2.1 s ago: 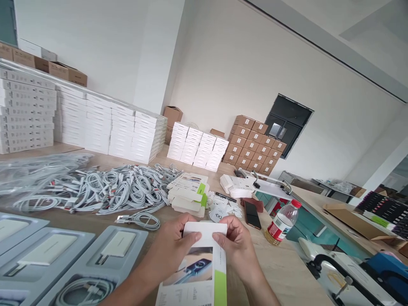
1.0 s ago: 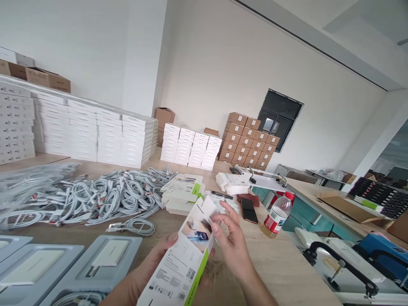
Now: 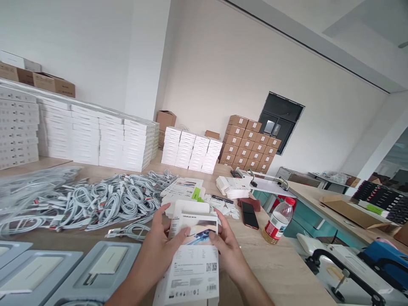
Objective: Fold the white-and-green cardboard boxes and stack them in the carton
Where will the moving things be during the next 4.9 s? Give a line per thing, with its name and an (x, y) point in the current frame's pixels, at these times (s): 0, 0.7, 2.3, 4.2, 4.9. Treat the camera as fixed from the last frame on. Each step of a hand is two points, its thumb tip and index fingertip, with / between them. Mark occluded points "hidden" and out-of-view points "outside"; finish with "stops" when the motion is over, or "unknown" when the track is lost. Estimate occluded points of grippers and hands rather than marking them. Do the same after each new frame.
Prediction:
white-and-green cardboard box: (193, 255) (187, 277) (182, 271) (193, 221) (190, 220)
left hand: (191, 222)/(172, 203) (193, 235)/(198, 225) (185, 226)/(184, 221) (165, 212)/(167, 214) (167, 216)/(169, 218)
right hand: (213, 231)/(214, 210) (210, 231)/(209, 227) (211, 239)/(201, 228) (216, 225)/(212, 227) (224, 229)/(219, 227)

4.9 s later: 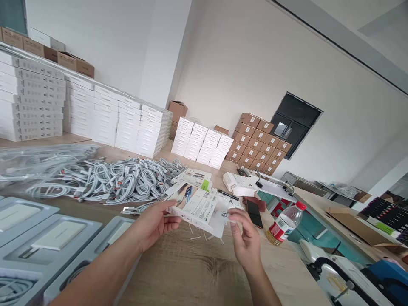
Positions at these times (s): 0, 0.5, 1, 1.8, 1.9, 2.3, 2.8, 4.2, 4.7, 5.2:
white-and-green cardboard box: (199, 208) (212, 206) (195, 187) (209, 209) (208, 209) (209, 201) (201, 230) (189, 256) (191, 260) (191, 261)
plastic tray with charger and cable: (99, 251) (99, 251) (120, 280) (241, 208) (239, 208) hidden hidden hidden hidden hidden
left hand: (178, 201)/(179, 203) (184, 205)/(186, 203) (174, 197)/(172, 196) (200, 222)/(196, 216) (202, 223)/(197, 216) (205, 229)/(205, 211) (200, 224)/(196, 193) (197, 219)/(202, 207) (199, 230)/(204, 216) (199, 230)/(202, 212)
right hand: (233, 222)/(228, 219) (189, 241)/(185, 234) (143, 270)/(141, 236) (240, 211)/(251, 203) (237, 211)/(247, 202) (235, 208)/(238, 194) (226, 219)/(226, 200) (218, 218)/(216, 211) (218, 222)/(215, 226) (209, 229)/(210, 231)

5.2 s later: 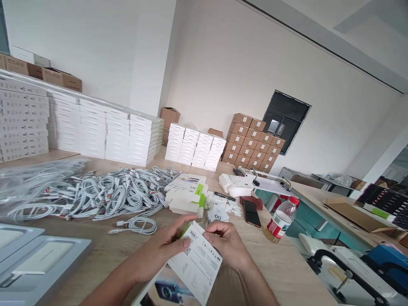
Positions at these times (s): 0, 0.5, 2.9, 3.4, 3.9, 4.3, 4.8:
left hand: (192, 236)/(196, 217) (189, 230)/(193, 217) outside unknown

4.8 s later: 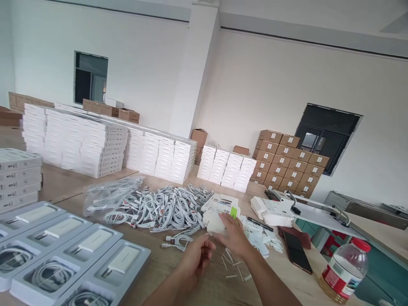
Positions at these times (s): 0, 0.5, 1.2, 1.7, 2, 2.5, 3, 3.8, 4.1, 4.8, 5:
white-and-green cardboard box: (221, 212) (220, 278) outside outside outside outside outside outside stops
small white hang tab: hidden hidden hidden hidden hidden hidden hidden hidden hidden (232, 268) (243, 267)
left hand: (211, 230)/(214, 247) (217, 249)/(223, 246) (226, 272)/(225, 262) (232, 285)/(228, 278) (233, 286)/(229, 279) (234, 289)/(234, 282) (232, 286)/(234, 275) (226, 298)/(229, 287) (225, 300)/(229, 286) (242, 278)/(240, 298) (242, 279)/(240, 291)
right hand: (218, 231)/(218, 214) (243, 273)/(235, 254) (241, 282)/(238, 282) (243, 280)/(239, 291) (244, 294)/(244, 301) (260, 253)/(255, 244) (264, 250)/(259, 251) (282, 250)/(277, 238) (276, 245)/(274, 247) (239, 273)/(231, 269) (246, 264)/(243, 251)

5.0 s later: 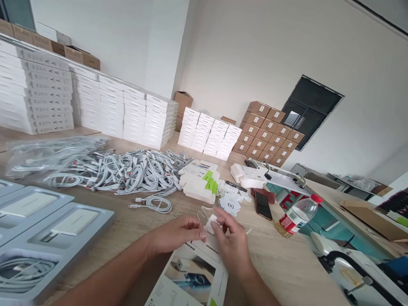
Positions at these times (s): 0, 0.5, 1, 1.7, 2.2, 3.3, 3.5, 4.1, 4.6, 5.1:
white-and-green cardboard box: (189, 279) (189, 279) (189, 279) (189, 279) (189, 279) (189, 279) (186, 269) (187, 265) (188, 263) (189, 266)
small white hang tab: (211, 224) (211, 226) (204, 226) (205, 231) (205, 231) (206, 231) (212, 221) (205, 226) stops
left hand: (207, 235)/(205, 243) (208, 231)/(206, 242) (203, 232)/(198, 242) (202, 236)/(197, 244) (201, 236)/(199, 245) (201, 230)/(197, 240) (198, 229)/(200, 222) (196, 223)/(194, 223) (201, 221)/(198, 219) (200, 222)/(197, 218)
right hand: (214, 222)/(213, 212) (214, 221)/(214, 209) (210, 227)/(201, 222) (210, 229)/(202, 234) (210, 229)/(202, 235) (216, 224)/(210, 221) (218, 220)/(215, 222) (215, 228)/(209, 229) stops

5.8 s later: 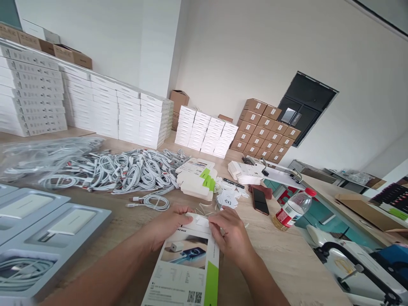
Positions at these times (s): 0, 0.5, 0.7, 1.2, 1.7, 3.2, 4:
white-and-green cardboard box: (186, 262) (184, 261) (187, 261) (189, 260) (191, 256) (198, 255) (191, 241)
left hand: (197, 219)/(194, 216) (197, 216)/(194, 215) (202, 215)/(199, 221) (203, 222)/(202, 223) (202, 224)/(202, 220) (205, 216)/(206, 201) (191, 202)/(221, 216)
right hand: (213, 222)/(206, 224) (213, 225)/(203, 221) (213, 226)/(203, 222) (209, 222)/(204, 229) (212, 222)/(211, 208) (217, 217)/(217, 210) (219, 212)/(218, 207)

